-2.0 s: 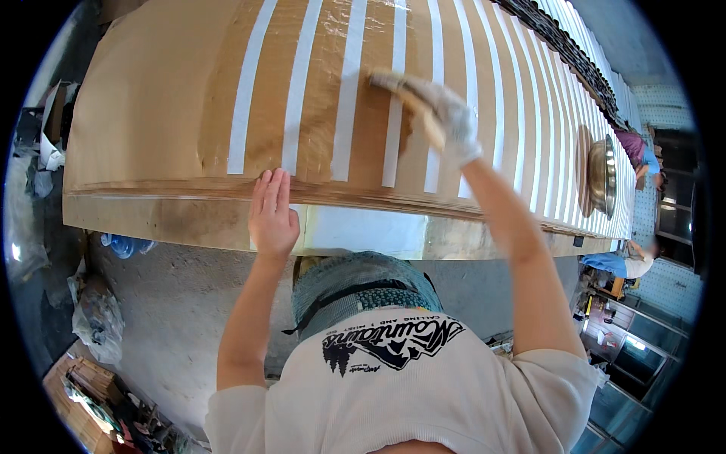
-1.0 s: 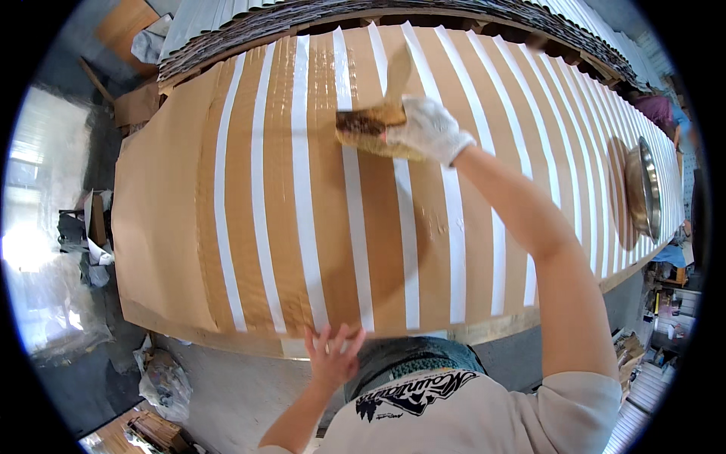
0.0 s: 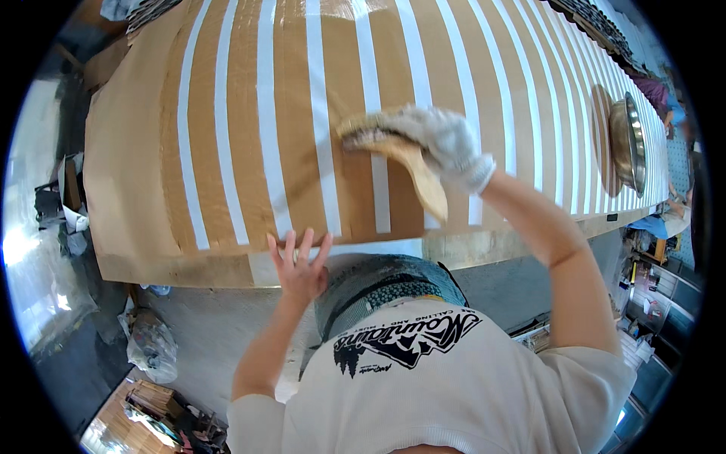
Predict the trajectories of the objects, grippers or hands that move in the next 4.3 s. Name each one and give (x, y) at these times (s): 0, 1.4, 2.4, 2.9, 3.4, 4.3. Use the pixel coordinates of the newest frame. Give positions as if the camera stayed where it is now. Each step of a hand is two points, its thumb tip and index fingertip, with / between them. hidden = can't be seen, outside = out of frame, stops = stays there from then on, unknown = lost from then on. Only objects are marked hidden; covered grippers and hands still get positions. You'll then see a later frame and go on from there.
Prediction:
wide wooden-handled brush: (391, 146) (407, 58) outside outside outside outside
left hand: (317, 264)/(330, 237) (301, 270)/(316, 235) (307, 272)/(322, 252) (310, 274)/(321, 251) (314, 275)/(327, 256) (317, 286)/(321, 262)
right hand: (401, 140)/(384, 121) (417, 76)/(435, 59) outside outside outside outside

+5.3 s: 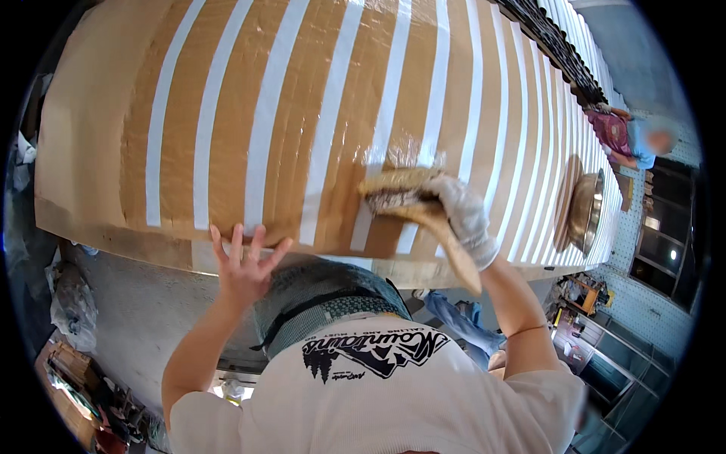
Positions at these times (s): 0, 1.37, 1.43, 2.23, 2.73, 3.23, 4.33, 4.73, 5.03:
wide wooden-handled brush: (416, 209) (323, 232) (322, 250) outside outside outside (391, 46) (312, 51) (321, 92)
left hand: (263, 261)/(287, 240) (218, 242)/(213, 217) (219, 243)/(216, 220) (248, 249)/(234, 237) (227, 250)/(213, 238) (226, 245)/(215, 237) (226, 235)/(221, 219) (228, 232)/(221, 215) (219, 238)/(215, 215)
right hand: (418, 201)/(425, 180) (348, 236)/(336, 216) (343, 246)/(331, 228) outside outside outside (385, 36)/(398, 42) (304, 60)/(318, 67) (317, 101)/(333, 102)

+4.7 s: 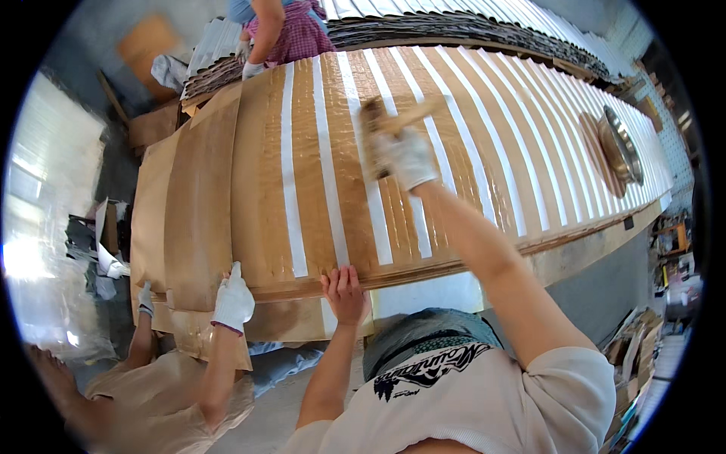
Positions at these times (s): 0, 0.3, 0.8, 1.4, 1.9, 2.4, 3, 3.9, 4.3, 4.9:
wide wooden-handled brush: (381, 132) (397, 156) (379, 193) (522, 185) (515, 255) (584, 319) (610, 333) (638, 153) (627, 148) (618, 144)
left hand: (357, 288)/(352, 268) (352, 292)/(348, 267) (354, 293)/(352, 271) (356, 292)/(349, 265) (398, 314)/(392, 293) (496, 321)/(504, 319) (574, 289)/(576, 289) (567, 274)/(569, 282) (558, 344)/(561, 350) (530, 367)/(525, 369)
right hand: (380, 138)/(388, 142) (398, 160)/(406, 161) (372, 205)/(382, 197) (514, 189)/(526, 190) (518, 251)/(511, 239) (588, 320)/(585, 315) (615, 336)/(612, 333) (641, 153)/(638, 152) (629, 147)/(625, 143) (628, 138)/(618, 135)

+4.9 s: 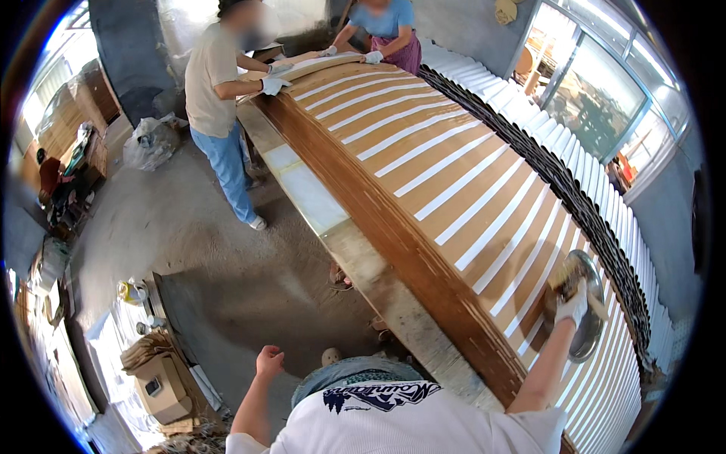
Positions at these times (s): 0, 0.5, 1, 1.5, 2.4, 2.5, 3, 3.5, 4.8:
wide wooden-handled brush: (569, 284) (467, 168) (468, 162) (458, 210) (492, 173) (471, 128) (402, 59) (405, 64) (384, 76)
left hand: (282, 355)/(279, 352) (280, 283)/(280, 274) (247, 264)/(248, 261) (288, 203)/(292, 201) (277, 154)/(278, 152) (279, 157)/(279, 155) (278, 177)/(273, 172) (281, 172)/(278, 166) (286, 130)/(293, 132)
right hand: (585, 280)/(579, 282) (469, 162)/(473, 164) (461, 166)/(475, 166) (456, 214)/(465, 204) (500, 164)/(500, 167) (474, 115)/(482, 124) (401, 52)/(408, 55) (401, 59)/(410, 61) (385, 71)/(394, 72)

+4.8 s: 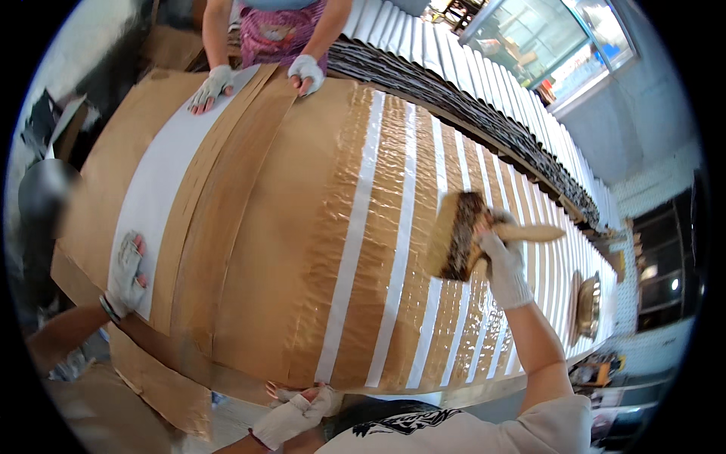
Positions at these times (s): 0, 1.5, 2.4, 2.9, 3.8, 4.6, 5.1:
wide wooden-handled brush: (474, 234) (539, 415) (598, 317) (597, 315) (553, 285) (519, 173) (512, 354)
left hand: (307, 390)/(320, 383) (498, 387)/(508, 377) (484, 392)/(500, 368) (498, 387)/(513, 365) (472, 395)/(492, 375) (458, 409)/(475, 389) (462, 399)/(484, 377)
right hand: (483, 229)/(489, 214) (545, 421)/(542, 417) (604, 313)/(600, 311) (605, 314)/(600, 313) (561, 288)/(557, 275) (515, 181)/(520, 174) (514, 350)/(511, 341)

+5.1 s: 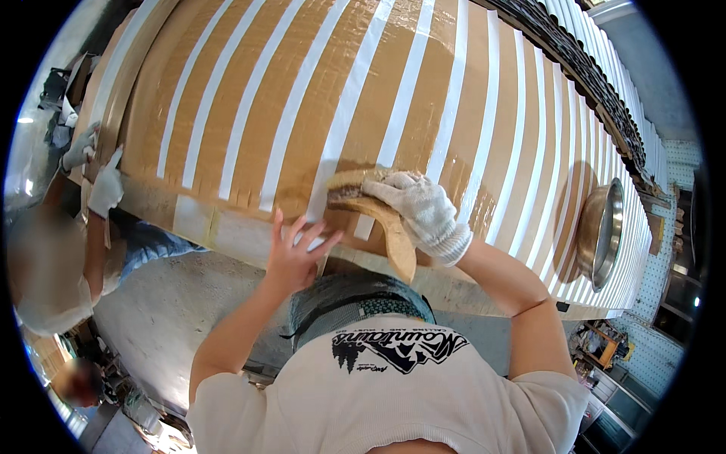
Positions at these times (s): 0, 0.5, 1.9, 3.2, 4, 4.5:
wide wooden-handled brush: (372, 205) (369, 237) (472, 42) (423, 208) (518, 218) (501, 89)
left hand: (311, 262)/(339, 236) (298, 241)/(304, 212) (334, 275)/(362, 252) (330, 260)/(367, 238) (342, 267)/(379, 247) (339, 275)/(374, 254)
right hand: (380, 200)/(366, 178) (369, 236)/(363, 217) (478, 54)/(490, 49) (426, 207)/(410, 200) (514, 237)/(521, 217) (504, 98)/(519, 88)

